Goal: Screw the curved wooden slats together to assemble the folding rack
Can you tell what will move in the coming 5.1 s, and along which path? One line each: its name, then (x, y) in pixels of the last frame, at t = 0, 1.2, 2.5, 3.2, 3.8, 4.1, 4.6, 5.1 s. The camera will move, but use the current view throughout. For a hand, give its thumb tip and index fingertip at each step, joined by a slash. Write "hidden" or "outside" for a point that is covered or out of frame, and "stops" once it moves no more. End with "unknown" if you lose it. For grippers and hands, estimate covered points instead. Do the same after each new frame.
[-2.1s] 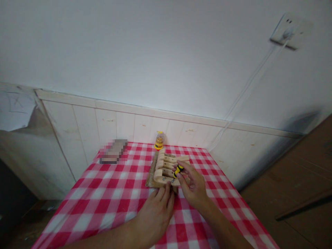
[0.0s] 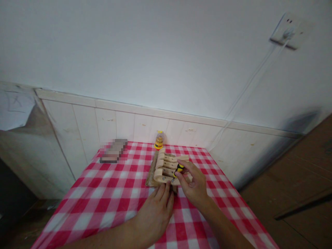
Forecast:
yellow and black screwdriver: (179, 169) (179, 169) (171, 169) (174, 168) (171, 170) (171, 171) stops
right hand: (178, 170)/(177, 160) (178, 170)/(176, 160) (173, 172)/(170, 160) (172, 170)/(173, 160) (172, 171)/(171, 162) (170, 172)/(170, 165) (171, 176)/(167, 167) (170, 173)/(168, 164)

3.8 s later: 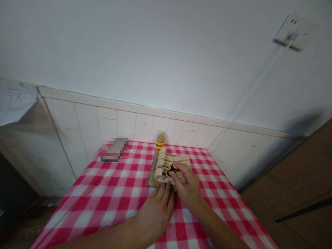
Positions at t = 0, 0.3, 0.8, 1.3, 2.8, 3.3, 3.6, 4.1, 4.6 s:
yellow and black screwdriver: (172, 169) (172, 171) (169, 173) (170, 171) (179, 169) (179, 170) (179, 170) (179, 169) (179, 167)
right hand: (173, 170)/(172, 162) (171, 172)/(171, 165) (172, 176)/(168, 167) (170, 173)/(170, 164) (179, 170)/(178, 160) (180, 172)/(177, 162) (180, 172)/(177, 163) (178, 170)/(176, 160) (178, 169)/(177, 159)

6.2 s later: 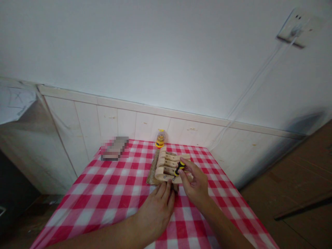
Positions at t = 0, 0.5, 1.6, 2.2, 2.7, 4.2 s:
yellow and black screwdriver: (180, 167) (179, 168) (172, 168) (172, 168) (171, 169) (180, 165)
right hand: (181, 169)/(179, 158) (179, 168)/(179, 160) (174, 171)/(170, 160) (172, 170)/(171, 160) (173, 172)/(169, 161) (179, 166)/(182, 158)

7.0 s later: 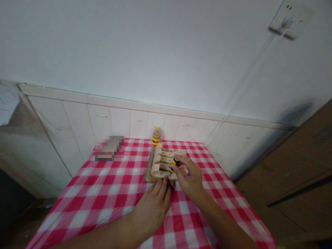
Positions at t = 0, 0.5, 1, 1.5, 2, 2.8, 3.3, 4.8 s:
yellow and black screwdriver: (175, 163) (174, 164) (174, 164) (175, 163) (170, 163) (170, 163) (167, 165) (167, 165)
right hand: (175, 165)/(172, 156) (176, 166)/(173, 156) (175, 165)/(171, 156) (174, 164)/(173, 157) (171, 165)/(172, 157) (170, 165)/(171, 155) (170, 167)/(167, 158) (167, 167)/(166, 159)

